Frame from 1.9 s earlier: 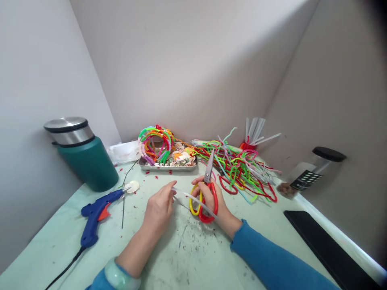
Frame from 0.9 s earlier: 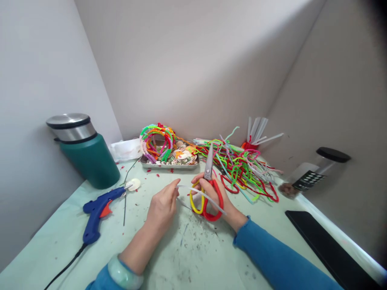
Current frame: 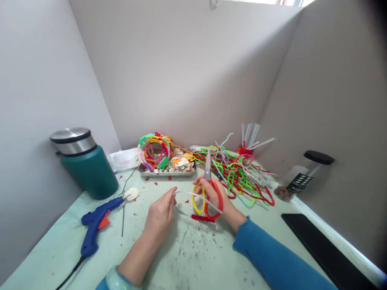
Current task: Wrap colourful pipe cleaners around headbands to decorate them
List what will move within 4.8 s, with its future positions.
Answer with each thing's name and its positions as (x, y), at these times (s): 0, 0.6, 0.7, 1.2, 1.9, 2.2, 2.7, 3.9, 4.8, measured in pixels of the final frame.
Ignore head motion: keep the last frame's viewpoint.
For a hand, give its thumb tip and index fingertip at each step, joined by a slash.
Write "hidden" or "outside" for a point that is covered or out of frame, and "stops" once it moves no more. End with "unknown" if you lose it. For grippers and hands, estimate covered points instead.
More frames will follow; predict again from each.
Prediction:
scissors with red and yellow handles: (207, 184) (225, 196) stops
thin headband with red-wrapped end: (178, 193) (170, 210) (169, 209) (172, 188) (169, 188) (166, 189) (167, 194) stops
left hand: (173, 197)/(177, 188) (165, 190)/(168, 189) (163, 190)/(165, 188) (189, 212)/(192, 209) (190, 209)/(191, 215) (190, 211)/(189, 220) (192, 213)/(188, 222) (191, 213)/(188, 224) (191, 215)/(191, 223)
right hand: (202, 178)/(198, 181) (201, 205)/(196, 202) (195, 202)/(193, 204) (194, 199)/(194, 205) (193, 200)/(194, 206) (195, 196)/(195, 202) (196, 196)/(196, 198) (207, 187)/(204, 187) (229, 182)/(232, 180)

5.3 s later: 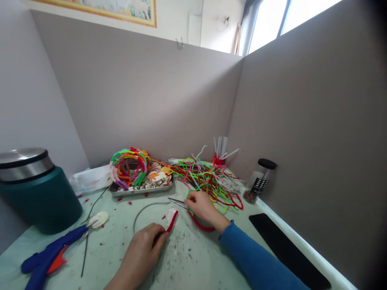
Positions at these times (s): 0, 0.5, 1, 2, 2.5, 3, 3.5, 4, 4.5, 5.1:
green pipe cleaner: (190, 192) (174, 202) (177, 203) (175, 207) (167, 207) (169, 213) (167, 230) (160, 242) (156, 248) (159, 250)
left hand: (166, 231)/(167, 240) (169, 230)/(169, 234) (166, 223)/(164, 229) (170, 228)/(169, 234) (172, 229)/(171, 238) (168, 225)/(166, 236) (170, 225)/(170, 238) (168, 222)/(169, 238) (167, 227)/(163, 237) (170, 227)/(169, 237)
right hand: (188, 201)/(188, 204) (166, 217)/(168, 220) (167, 215)/(167, 216) (169, 212)/(172, 219) (167, 215)/(169, 219) (165, 222)/(169, 223) (165, 217)/(165, 225) (166, 217)/(166, 222) (167, 215)/(173, 227) (168, 214)/(168, 222)

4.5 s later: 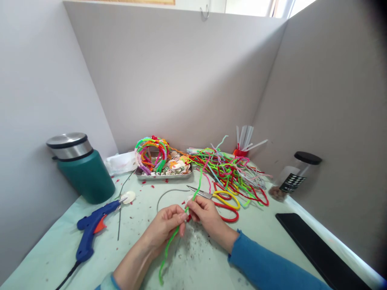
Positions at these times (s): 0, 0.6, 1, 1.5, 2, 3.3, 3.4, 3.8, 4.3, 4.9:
green pipe cleaner: (178, 229) (180, 231) (179, 235) (172, 244) (166, 248) (176, 229) (176, 229) (181, 227) (193, 197) (203, 185)
left hand: (189, 212)/(184, 220) (191, 212)/(190, 221) (192, 213)/(191, 220) (191, 213)/(190, 223) (192, 215)/(190, 223) (187, 207)/(191, 218) (187, 208)/(190, 219) (190, 212)/(193, 221) (190, 211)/(193, 221) (189, 208)/(189, 218)
right hand: (188, 201)/(193, 212) (188, 200)/(188, 207) (186, 203)/(191, 211) (187, 205)/(191, 210) (193, 195)/(196, 202) (188, 202)/(191, 209) (187, 204)/(190, 210) (189, 201)/(193, 208) (189, 200)/(194, 208) (198, 189)/(200, 198)

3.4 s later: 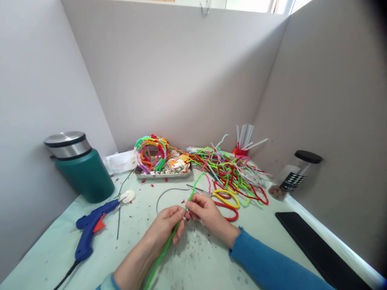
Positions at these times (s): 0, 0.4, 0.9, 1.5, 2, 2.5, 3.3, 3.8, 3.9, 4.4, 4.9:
green pipe cleaner: (176, 228) (181, 226) (193, 196) (203, 184) (206, 181) (210, 180) (211, 172) (209, 169) (212, 171) (222, 176) (222, 178)
right hand: (186, 203)/(190, 209) (188, 200)/(193, 207) (189, 199)/(193, 207) (198, 188)/(200, 197) (193, 195)/(197, 202) (198, 190)/(200, 198) (188, 201)/(189, 205) (191, 197)/(193, 204) (191, 197)/(193, 203) (187, 203)/(188, 205) (188, 201)/(188, 204)

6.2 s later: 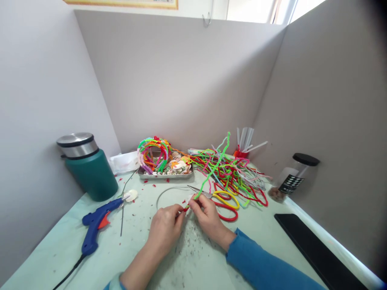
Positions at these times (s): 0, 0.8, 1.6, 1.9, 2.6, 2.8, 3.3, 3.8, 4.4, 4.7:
thin headband with red-wrapped end: (160, 194) (163, 195) (163, 194) (161, 190) (180, 203) (182, 206) (177, 204) (173, 193) (167, 188) (167, 188)
green pipe cleaner: (215, 168) (206, 167) (200, 169) (182, 172) (188, 184) (203, 185) (207, 185) (235, 202) (228, 199) (227, 198)
left hand: (182, 212)/(185, 213) (181, 219)/(188, 216) (183, 215)/(185, 220) (179, 204)/(179, 209) (193, 222)/(191, 232) (196, 226)/(194, 235) (180, 203)/(178, 209) (172, 196)/(172, 202) (176, 198)/(178, 201) (176, 199)/(178, 201)
right hand: (191, 202)/(191, 207) (190, 206)/(190, 210) (188, 207)/(189, 211) (199, 198)/(195, 203) (197, 196)/(188, 200) (201, 195)/(196, 198) (193, 199)/(192, 202) (188, 210)/(183, 209) (185, 216)/(180, 217) (185, 215)/(180, 217)

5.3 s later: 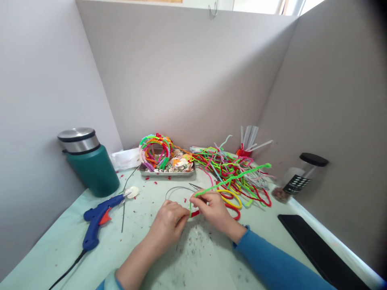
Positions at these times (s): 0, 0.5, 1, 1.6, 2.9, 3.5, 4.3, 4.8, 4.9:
green pipe cleaner: (226, 181) (216, 179) (210, 177) (188, 175) (211, 183) (215, 175) (203, 174) (191, 175) (190, 175)
left hand: (186, 215)/(190, 221) (191, 218)/(193, 222) (189, 214)/(192, 217) (180, 199)/(180, 200) (178, 202)/(182, 203) (187, 213)/(189, 219) (188, 212)/(195, 211) (180, 199)/(181, 196) (181, 200)/(181, 197)
right hand: (191, 199)/(193, 208) (191, 199)/(194, 207) (193, 196)/(193, 202) (190, 203)/(185, 207) (188, 205)/(186, 216) (195, 194)/(193, 202) (200, 187)/(195, 196) (197, 191)/(193, 197) (194, 195)/(191, 201)

